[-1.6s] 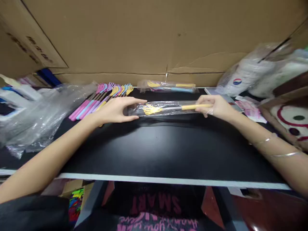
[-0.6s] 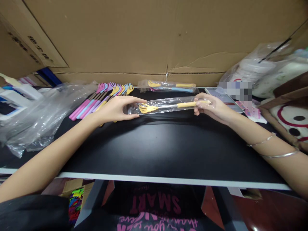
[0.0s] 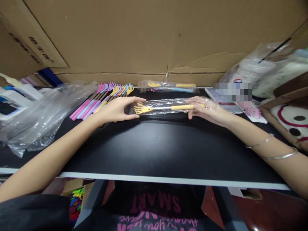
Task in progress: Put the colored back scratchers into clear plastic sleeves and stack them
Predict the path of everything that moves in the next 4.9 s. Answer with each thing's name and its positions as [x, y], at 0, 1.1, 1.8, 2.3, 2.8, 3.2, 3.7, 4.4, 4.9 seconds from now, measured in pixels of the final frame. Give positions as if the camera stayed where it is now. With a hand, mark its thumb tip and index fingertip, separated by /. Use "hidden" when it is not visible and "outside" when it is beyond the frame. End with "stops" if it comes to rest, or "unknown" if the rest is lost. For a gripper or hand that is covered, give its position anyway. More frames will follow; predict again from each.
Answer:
yellow back scratcher: [168, 108] [167, 107] [165, 107] [159, 104] [166, 107] stops
clear plastic sleeve: [168, 107] [169, 105] [166, 105] [162, 108] [165, 114] [166, 114] [166, 112] [165, 108] [165, 109]
left hand: [140, 117]/[145, 101] [140, 117]/[143, 101] [139, 110]/[144, 103] [140, 95]/[139, 95] [159, 86]/[158, 88] [159, 94]/[161, 93] [166, 129]/[162, 128] [164, 129]/[162, 129] [163, 126]/[165, 125]
right hand: [193, 106]/[186, 104] [199, 100]/[186, 102] [195, 99]/[186, 100] [185, 125]/[181, 116] [171, 137]/[172, 132] [171, 134]/[169, 129] [172, 133]/[169, 128] [173, 136]/[173, 134] [171, 127]/[175, 126]

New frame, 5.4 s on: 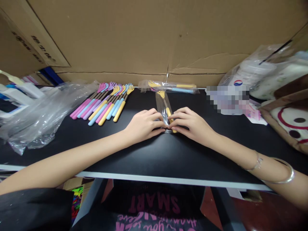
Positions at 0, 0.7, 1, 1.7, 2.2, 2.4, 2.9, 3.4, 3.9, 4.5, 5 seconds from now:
yellow back scratcher: [167, 108] [167, 109] [168, 109] [167, 108] [170, 101] [169, 101] [167, 104] [167, 107] [169, 105] [171, 99] [169, 111]
clear plastic sleeve: [165, 108] [165, 109] [165, 109] [165, 108] [169, 103] [170, 98] [167, 100] [167, 103] [167, 101] [167, 96] [167, 109]
left hand: [165, 129]/[165, 126] [160, 130]/[166, 128] [160, 130]/[166, 129] [162, 132]/[168, 127] [157, 115]/[166, 106] [150, 105]/[155, 93] [146, 107]/[144, 101] [146, 107]/[144, 102] [145, 107]/[141, 99] [139, 98]/[134, 98] [139, 105]/[139, 103]
right hand: [172, 127]/[168, 129] [176, 129]/[168, 128] [174, 129]/[169, 130] [171, 131]/[170, 129] [187, 114]/[183, 118] [202, 99]/[200, 101] [197, 96]/[194, 98] [190, 99]/[193, 102] [192, 99]/[196, 98] [195, 97]/[198, 98] [191, 109]/[195, 109]

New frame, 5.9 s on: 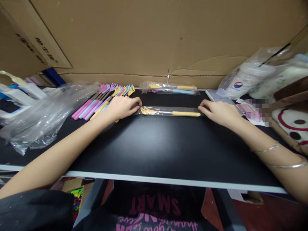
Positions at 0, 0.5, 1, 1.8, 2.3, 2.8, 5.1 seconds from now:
yellow back scratcher: [171, 113] [171, 113] [171, 113] [171, 113] [174, 85] [174, 85] [176, 84]
clear plastic sleeve: [168, 111] [169, 111] [168, 111] [168, 110] [170, 83] [171, 84] [173, 85]
left hand: [138, 106]/[138, 104] [138, 106]/[138, 105] [139, 106]/[139, 104] [137, 103]/[139, 100] [140, 79]/[142, 78] [147, 79]/[147, 79] [47, 121]/[47, 106]
right hand: [199, 107]/[200, 109] [199, 109]/[201, 110] [187, 115]/[182, 109] [189, 112]/[186, 110] [193, 84]/[190, 80] [190, 83]/[187, 83] [185, 155]/[176, 143]

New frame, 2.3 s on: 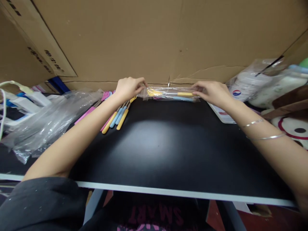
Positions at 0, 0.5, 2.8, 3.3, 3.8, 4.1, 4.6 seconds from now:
clear plastic sleeve: hidden hidden hidden [106, 92] [168, 130] [171, 131] [183, 128]
left hand: [141, 87]/[143, 86] [148, 87]/[148, 86] [50, 128]/[51, 114] [84, 112]/[91, 102] [156, 159]/[157, 146] [159, 151]/[160, 146] [170, 137]/[178, 132]
right hand: [193, 92]/[190, 89] [189, 91]/[187, 91] [187, 164]/[177, 151] [187, 163]/[178, 152] [187, 165]/[178, 153] [188, 167]/[177, 155] [201, 168]/[184, 152]

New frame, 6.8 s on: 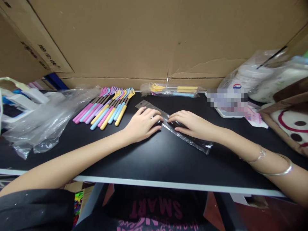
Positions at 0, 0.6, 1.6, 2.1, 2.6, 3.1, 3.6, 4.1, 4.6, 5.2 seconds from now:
clear plastic sleeve: [171, 125] [165, 119] [164, 118] [165, 117] [165, 117] [165, 116] [170, 115] [169, 118] [162, 109] [157, 111]
yellow back scratcher: [126, 105] [126, 105] [125, 106] [128, 107] [135, 106] [150, 106] [164, 119] [201, 93] [196, 93] [186, 104]
left hand: [162, 126]/[162, 120] [150, 114]/[150, 115] [128, 100]/[121, 101] [132, 105]/[124, 107] unknown
right hand: [173, 128]/[167, 125] [178, 120]/[174, 123] [180, 117]/[176, 119] [179, 117]/[175, 117] [180, 117]/[174, 116] [177, 117]/[172, 113] [170, 125]/[166, 116] [198, 88]/[196, 100] [191, 94]/[195, 97] [184, 105]/[186, 107]

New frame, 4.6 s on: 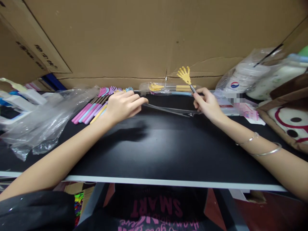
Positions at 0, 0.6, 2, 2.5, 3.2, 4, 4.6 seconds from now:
clear plastic sleeve: [161, 108] [157, 110] [146, 115] [148, 117] [151, 118] stops
yellow back scratcher: [195, 92] [185, 103] [201, 112] [193, 117] [180, 119] [174, 120] [174, 119]
left hand: [140, 102]/[144, 103] [147, 113]/[144, 110] [152, 115]/[154, 109] [153, 116]/[155, 110] [157, 123]/[160, 113] [158, 125]/[164, 115] [147, 125]/[152, 112]
right hand: [190, 92]/[194, 95] [183, 103]/[185, 106] [194, 113]/[197, 118] [188, 119]/[190, 123] [180, 124]/[180, 120] [174, 122]/[175, 121] [198, 126]/[196, 123]

